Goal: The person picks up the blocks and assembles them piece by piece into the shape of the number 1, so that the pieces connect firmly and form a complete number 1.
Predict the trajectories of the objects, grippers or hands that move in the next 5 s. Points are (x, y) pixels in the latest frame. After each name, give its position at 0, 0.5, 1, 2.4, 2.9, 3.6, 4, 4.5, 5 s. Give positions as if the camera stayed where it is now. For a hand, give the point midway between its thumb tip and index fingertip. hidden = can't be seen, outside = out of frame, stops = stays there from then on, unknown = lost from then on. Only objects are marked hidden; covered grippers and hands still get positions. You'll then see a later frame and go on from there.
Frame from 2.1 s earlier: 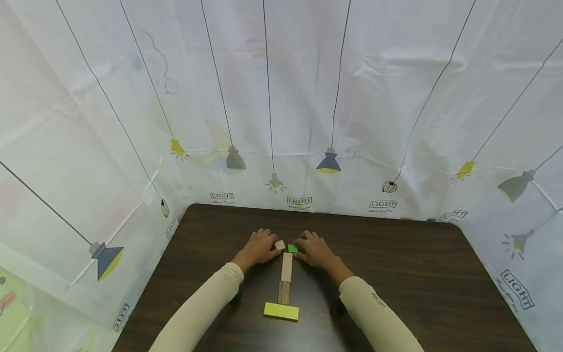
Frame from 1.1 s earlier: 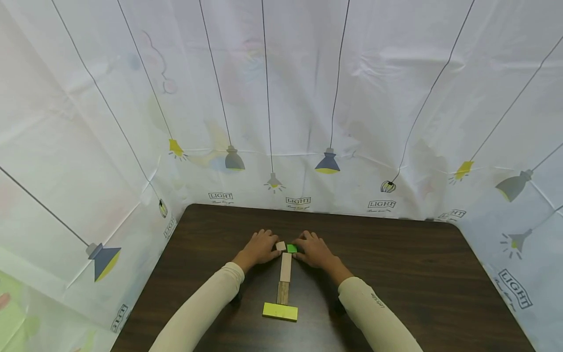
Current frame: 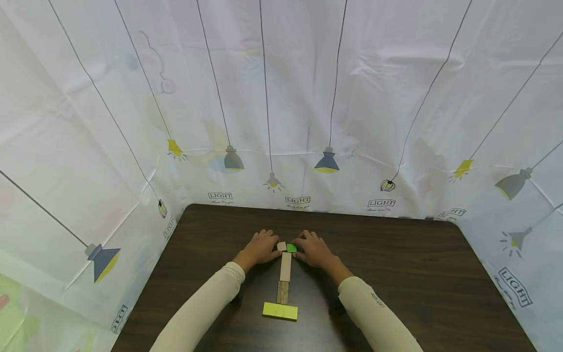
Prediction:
left hand: (287, 247) (287, 247) (287, 248) (283, 246) (275, 245) (266, 245) (263, 246) stops

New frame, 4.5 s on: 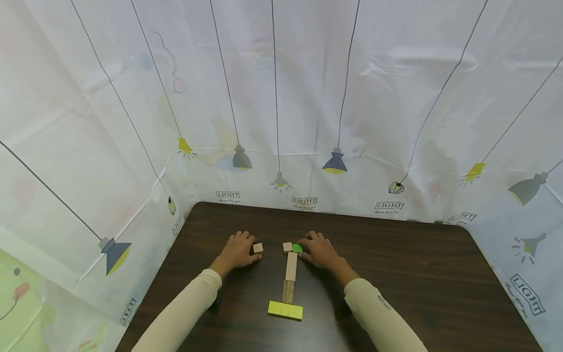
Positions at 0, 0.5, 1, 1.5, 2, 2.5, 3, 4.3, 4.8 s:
small plain wooden cube: (258, 247) (258, 247) (258, 248) (258, 247) (258, 248) (261, 247) (265, 247) (275, 248) (277, 248)
left hand: (266, 246) (265, 247) (265, 247) (265, 247) (266, 247) (268, 247) (272, 247) (281, 248) (283, 248)

